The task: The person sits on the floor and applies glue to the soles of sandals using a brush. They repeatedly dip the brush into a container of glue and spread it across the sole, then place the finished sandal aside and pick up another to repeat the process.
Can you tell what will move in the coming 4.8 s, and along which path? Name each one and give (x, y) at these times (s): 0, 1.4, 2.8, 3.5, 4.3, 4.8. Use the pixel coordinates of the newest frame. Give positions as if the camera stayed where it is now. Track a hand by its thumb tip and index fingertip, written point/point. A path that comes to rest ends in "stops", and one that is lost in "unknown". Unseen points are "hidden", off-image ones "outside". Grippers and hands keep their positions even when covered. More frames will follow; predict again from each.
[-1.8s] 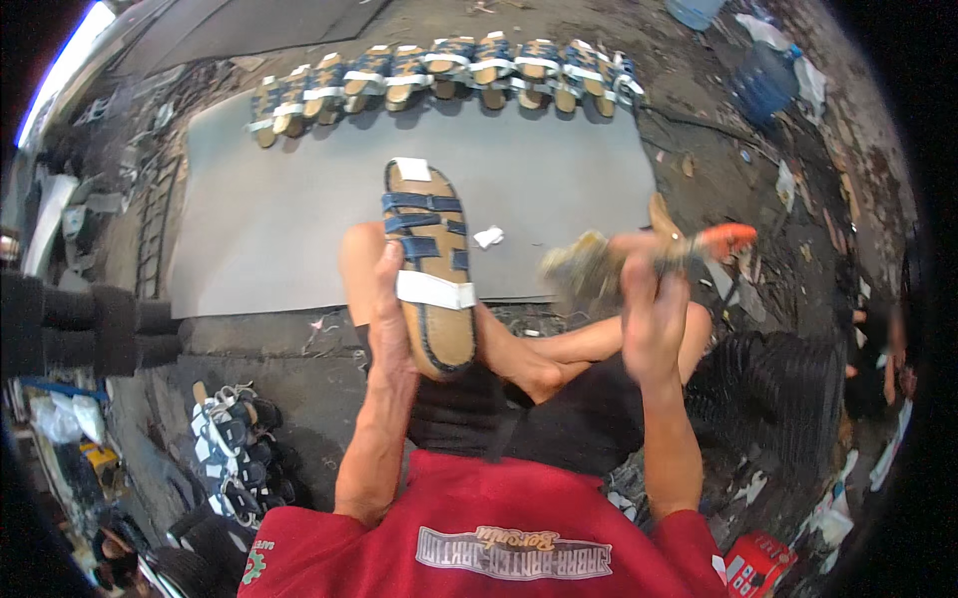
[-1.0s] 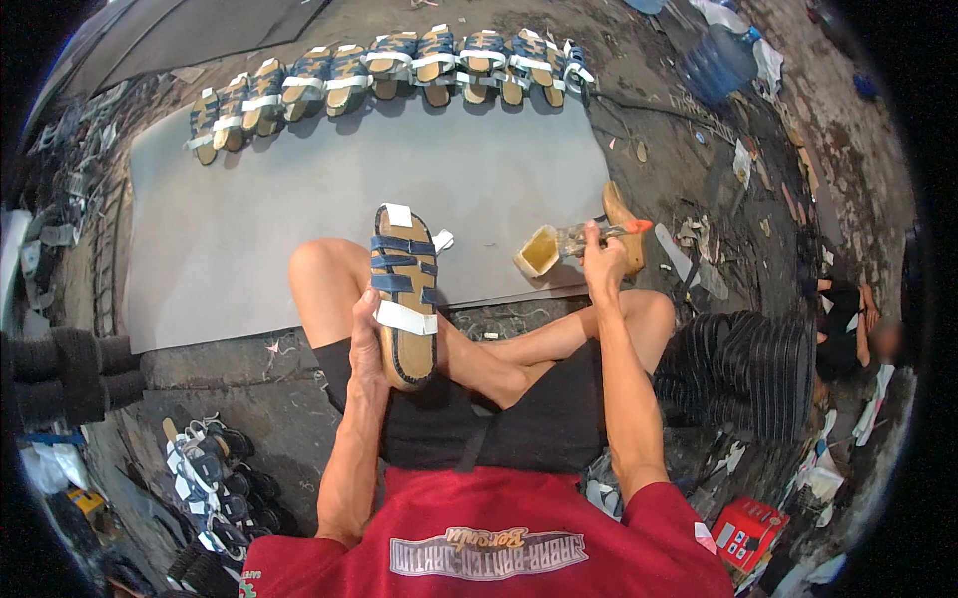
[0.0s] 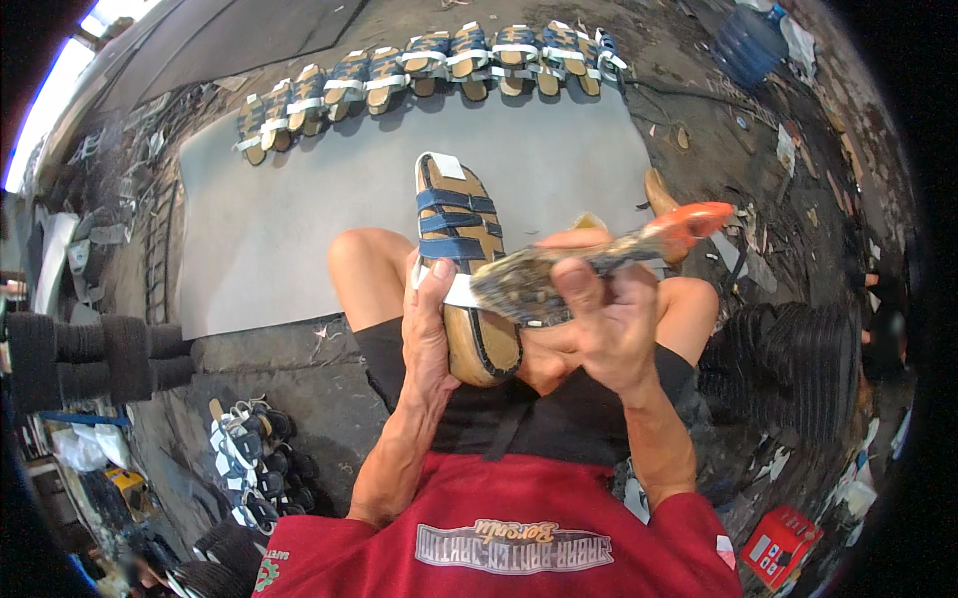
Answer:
blue and white strapped sandal: (464, 262) (414, 252) (476, 273) (467, 268) (486, 275) (446, 278)
orange-handled glue brush: (599, 262) (573, 395) (534, 316) (576, 277) (584, 319) (643, 245)
left hand: (443, 258)/(452, 238) (369, 245)/(421, 228) (434, 305)/(465, 251) (414, 297)/(468, 256) (448, 286)/(474, 256) (395, 272)/(465, 268)
right hand: (556, 266)/(543, 255) (517, 425)/(511, 390) (465, 345)/(474, 318) (531, 298)/(527, 282) (526, 329)/(520, 294) (601, 266)/(600, 239)

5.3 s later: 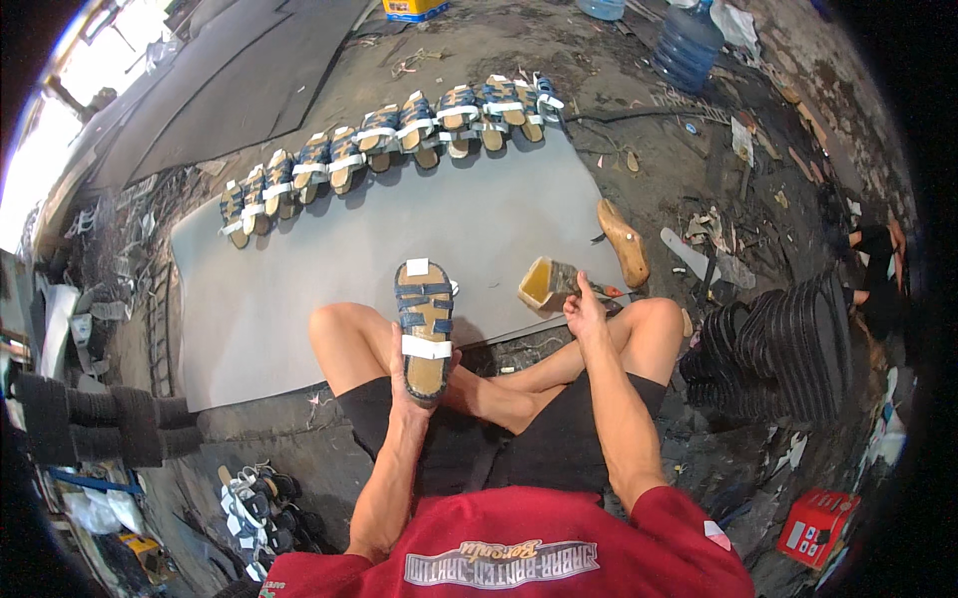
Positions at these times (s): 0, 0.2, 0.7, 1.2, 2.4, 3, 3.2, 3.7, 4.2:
blue and white strapped sandal: (425, 329) (428, 322) (417, 310) (367, 327) (303, 302) (249, 308) (276, 305) (315, 298) (404, 301)
wooden shoe last: hidden hidden hidden hidden hidden (383, 344) (453, 282) (480, 291) hidden
left hand: (390, 324)/(430, 318) (394, 321)/(432, 312) (397, 326)/(415, 305) (347, 357)/(359, 329) (271, 325)/(293, 299) (224, 319)/(235, 289) (250, 301)/(271, 265) (270, 293)/(312, 257) (327, 265)/(405, 252)
right hand: (582, 271)/(575, 282) (586, 277)/(578, 284) (507, 369)/(506, 342) (408, 360)/(421, 321) (326, 344)/(346, 295) (432, 356)/(452, 329) (496, 288)/(484, 301) (510, 314)/(497, 334) (482, 325)/(471, 302)

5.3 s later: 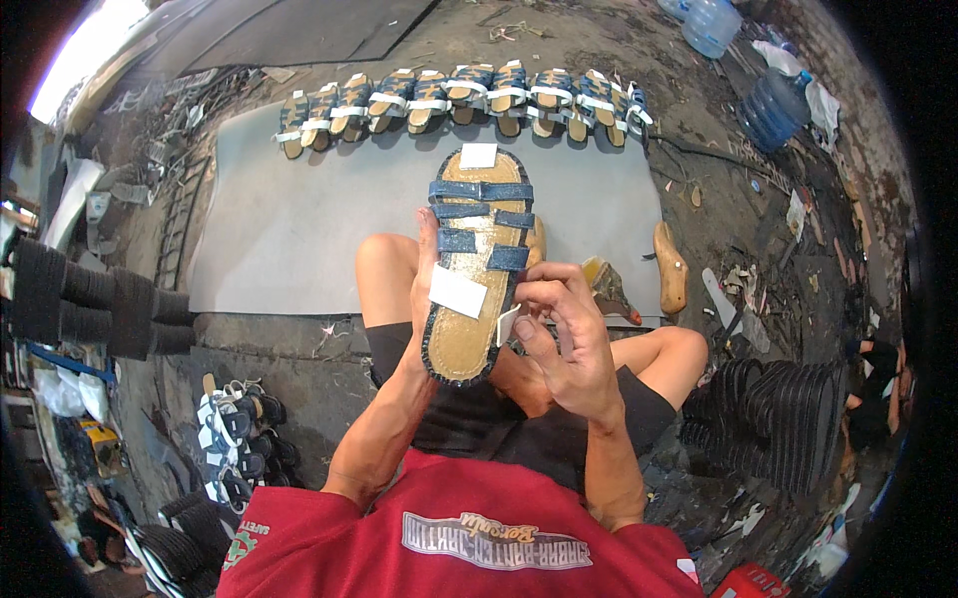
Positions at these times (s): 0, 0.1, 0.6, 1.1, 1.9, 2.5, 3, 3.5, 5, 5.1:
blue and white strapped sandal: (476, 263) (480, 265) (444, 252) (433, 238) (434, 250) (457, 255) (491, 277) (506, 295) (281, 268) (292, 269)
orange-handled glue brush: (615, 295) (615, 295) (615, 295) (617, 297) (622, 298) (664, 270) (614, 299) (636, 324) (630, 292) (623, 289)
left hand: (419, 211)/(497, 219) (416, 211)/(498, 216) (398, 231)/(441, 210) (375, 217)/(408, 201) (386, 222)/(420, 214) (401, 218)/(443, 205) (449, 228)/(489, 223) (476, 235)/(510, 240) (260, 274)/(273, 254) (271, 284)/(282, 266)
right hand: (523, 322)/(515, 301) (529, 324)/(521, 309) (611, 279)/(581, 271) (624, 290)/(611, 293) (630, 301)/(614, 293) (662, 267)/(642, 265) (555, 319)/(564, 287) (570, 342)/(572, 308) (641, 291)/(630, 297) (634, 295)/(627, 299)

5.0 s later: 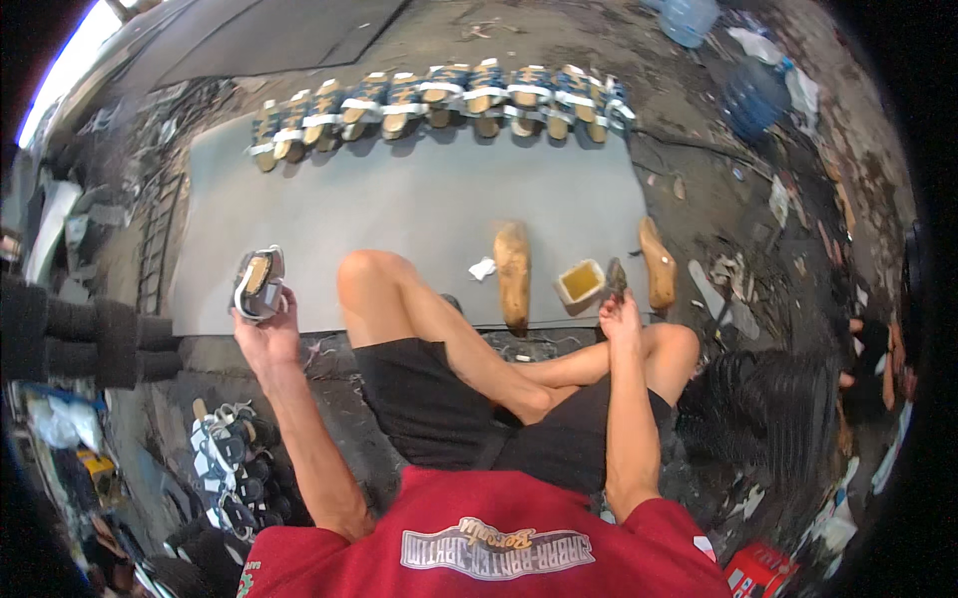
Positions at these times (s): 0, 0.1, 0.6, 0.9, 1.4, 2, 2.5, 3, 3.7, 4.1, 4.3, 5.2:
blue and white strapped sandal: (260, 284) (273, 284) (282, 275) (317, 272) (247, 174) (251, 145) (265, 130) stops
left hand: (240, 293)/(252, 271) (252, 302)/(262, 283) (255, 275)/(276, 240) (277, 265)/(302, 234) (225, 165)/(239, 158) (236, 128)/(241, 129) (262, 150)/(254, 145) (381, 307)/(343, 275) (336, 231)/(348, 240) (520, 285)/(479, 270) (508, 300)/(471, 283) (468, 280)/(462, 257)
right hand: (628, 284)/(616, 291) (620, 288)/(614, 292) (621, 296)/(606, 303) (506, 289)/(505, 299) (386, 215)/(390, 216) (380, 228)/(386, 219) (381, 223)/(387, 216) (387, 220)/(391, 216) (602, 247)/(582, 260) (570, 285)/(562, 287) (532, 294)/(531, 294) (511, 318)/(525, 293)

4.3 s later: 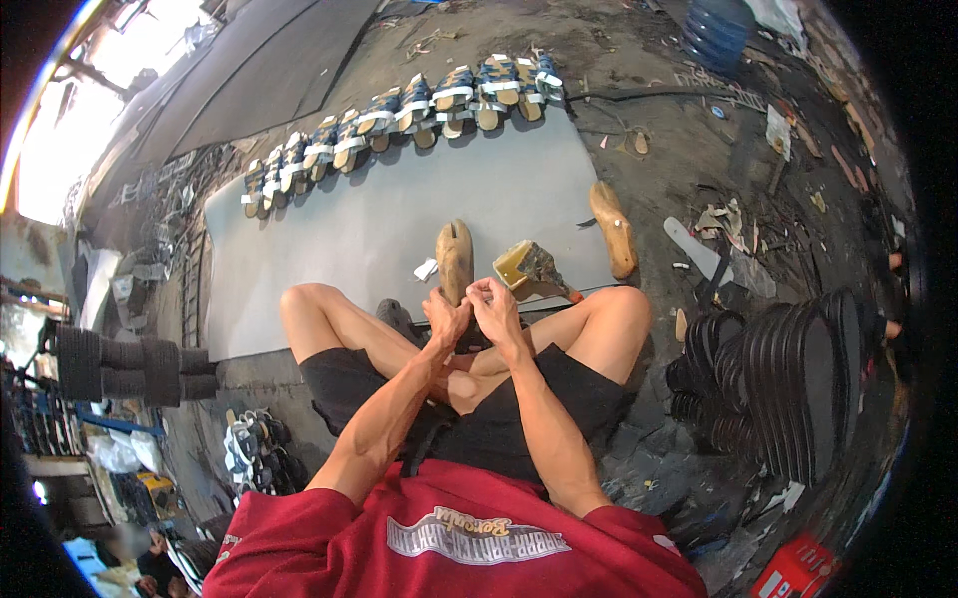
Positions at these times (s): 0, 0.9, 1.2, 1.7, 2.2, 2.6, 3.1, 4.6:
wooden shoe last: (455, 266) (461, 289) stops
small white scrap: (425, 269) (426, 273) (420, 254) (449, 302) hidden hidden hidden hidden
blue and white strapped sandal: hidden hidden hidden hidden (237, 474) (237, 474) (253, 475) (210, 435)
left hand: (470, 298)/(438, 289) (427, 286)/(419, 266) (426, 264)/(430, 259) (454, 311)/(454, 306) (358, 311)/(372, 321) (273, 456)/(285, 467) (265, 493)/(273, 479) (248, 426)/(251, 415)
right hand: (470, 288)/(475, 289) (460, 315)/(476, 289) (466, 309)/(476, 288) (461, 301)/(463, 300) (629, 220)/(632, 210) (552, 229)/(548, 230) (560, 241)/(555, 242) (537, 258)/(537, 255)

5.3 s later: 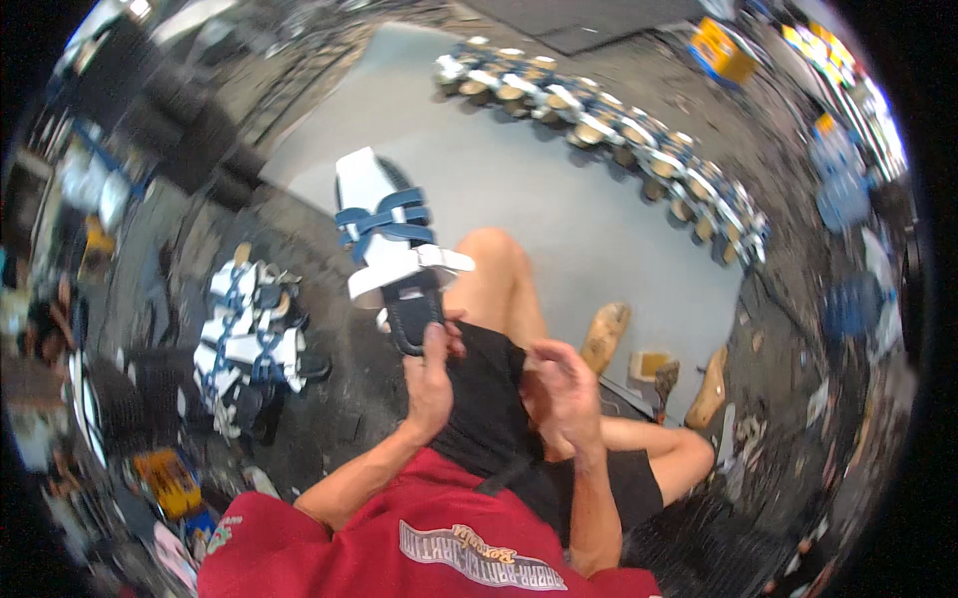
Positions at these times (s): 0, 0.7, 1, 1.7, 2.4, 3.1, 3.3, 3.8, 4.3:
wooden shoe last: (709, 389) (709, 389) (709, 389) (713, 386) (589, 375) (542, 342) (545, 338) (626, 326) hidden
blue and white strapped sandal: (392, 251) (654, 354) (573, 321) (570, 325) (614, 328) (545, 307) (548, 310) (635, 363) (585, 395)
left hand: (435, 328)/(458, 322) (581, 278)/(637, 303) (504, 263)/(559, 271) (509, 269)/(563, 283) (554, 289)/(599, 299) (536, 302)/(560, 309) (544, 304)/(567, 310) (575, 384)/(545, 282) (543, 336)/(572, 334)
right hand: (549, 361)/(547, 343) (603, 388)/(585, 375) (581, 360)/(617, 348) (700, 380)/(722, 383) (575, 381)/(607, 356) (560, 324)/(570, 308) (571, 320)/(576, 306) (642, 415)/(582, 394) (661, 398)/(639, 392)

